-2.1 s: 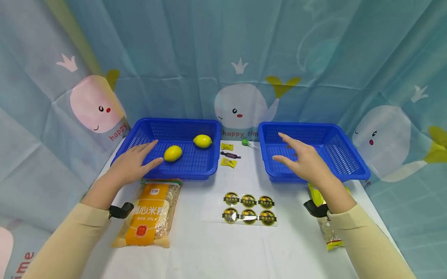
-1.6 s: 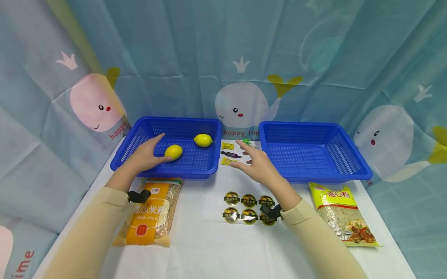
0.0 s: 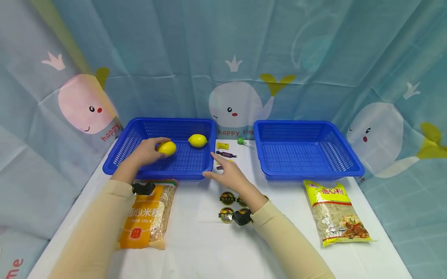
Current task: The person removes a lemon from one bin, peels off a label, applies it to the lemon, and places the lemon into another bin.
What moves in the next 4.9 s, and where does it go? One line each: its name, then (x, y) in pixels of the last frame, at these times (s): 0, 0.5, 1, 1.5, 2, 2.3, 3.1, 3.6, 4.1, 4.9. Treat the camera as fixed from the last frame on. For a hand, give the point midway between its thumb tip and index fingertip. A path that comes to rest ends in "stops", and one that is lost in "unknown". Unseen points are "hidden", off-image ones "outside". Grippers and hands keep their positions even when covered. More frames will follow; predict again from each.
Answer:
yellow lemon: (167, 148) (173, 153) (203, 166) (225, 175) (235, 178) (235, 181) (234, 175) stops
left hand: (162, 148) (167, 151) (196, 166) (216, 175) (227, 179) (228, 181) (227, 175) (228, 174) (222, 177) (220, 196)
right hand: (202, 163) (205, 161) (210, 163) (224, 172) (235, 176) (236, 179) (235, 172) (235, 171) (238, 174) (235, 200)

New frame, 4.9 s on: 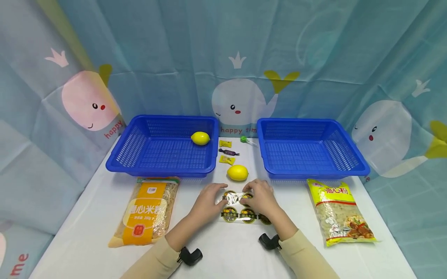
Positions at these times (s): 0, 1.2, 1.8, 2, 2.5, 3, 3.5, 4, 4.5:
yellow lemon: (237, 173) (237, 173) (237, 173) (237, 173) (237, 173) (238, 174) (239, 182) (237, 190) (238, 189)
right hand: (238, 199) (235, 195) (237, 195) (238, 194) (239, 175) (234, 173) (233, 177) (232, 185) (234, 182)

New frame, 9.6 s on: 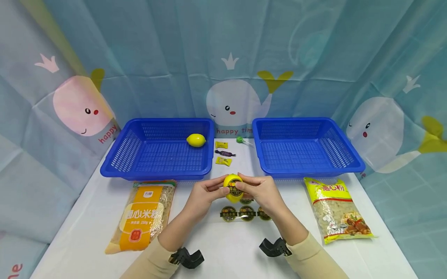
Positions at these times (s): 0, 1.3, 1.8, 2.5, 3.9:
yellow lemon: (233, 188) (233, 189) (235, 192) (233, 186) (290, 141)
round black and gold sticker: (235, 188) (233, 187) (235, 190) (236, 186) (285, 154)
left hand: (224, 184) (223, 182) (227, 186) (227, 183) (249, 155)
right hand: (231, 181) (237, 183) (239, 187) (305, 158) (357, 158)

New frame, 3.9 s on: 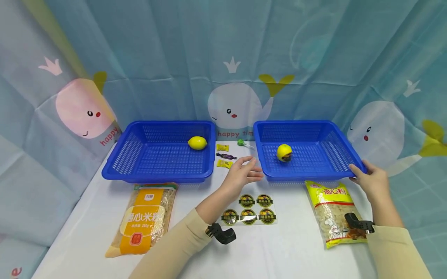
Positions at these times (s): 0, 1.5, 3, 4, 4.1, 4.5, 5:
yellow lemon: (198, 143) (198, 143) (198, 144) (195, 141) (193, 138) (195, 141) (212, 158)
left hand: (250, 158) (202, 127) (191, 140) (192, 138) (190, 134) (192, 137) (208, 156)
right hand: (358, 161) (233, 156) (198, 166) (197, 166) (198, 166) (206, 160) (216, 156)

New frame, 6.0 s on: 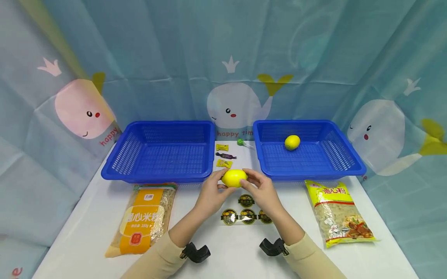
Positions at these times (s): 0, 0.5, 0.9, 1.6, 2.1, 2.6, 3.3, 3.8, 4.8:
left hand: (227, 179) (227, 179) (228, 177) (226, 181) (225, 183) (219, 186) (223, 211) (226, 216) (227, 211)
right hand: (236, 176) (235, 176) (236, 175) (238, 177) (238, 179) (242, 187) (241, 204) (240, 200) (240, 206)

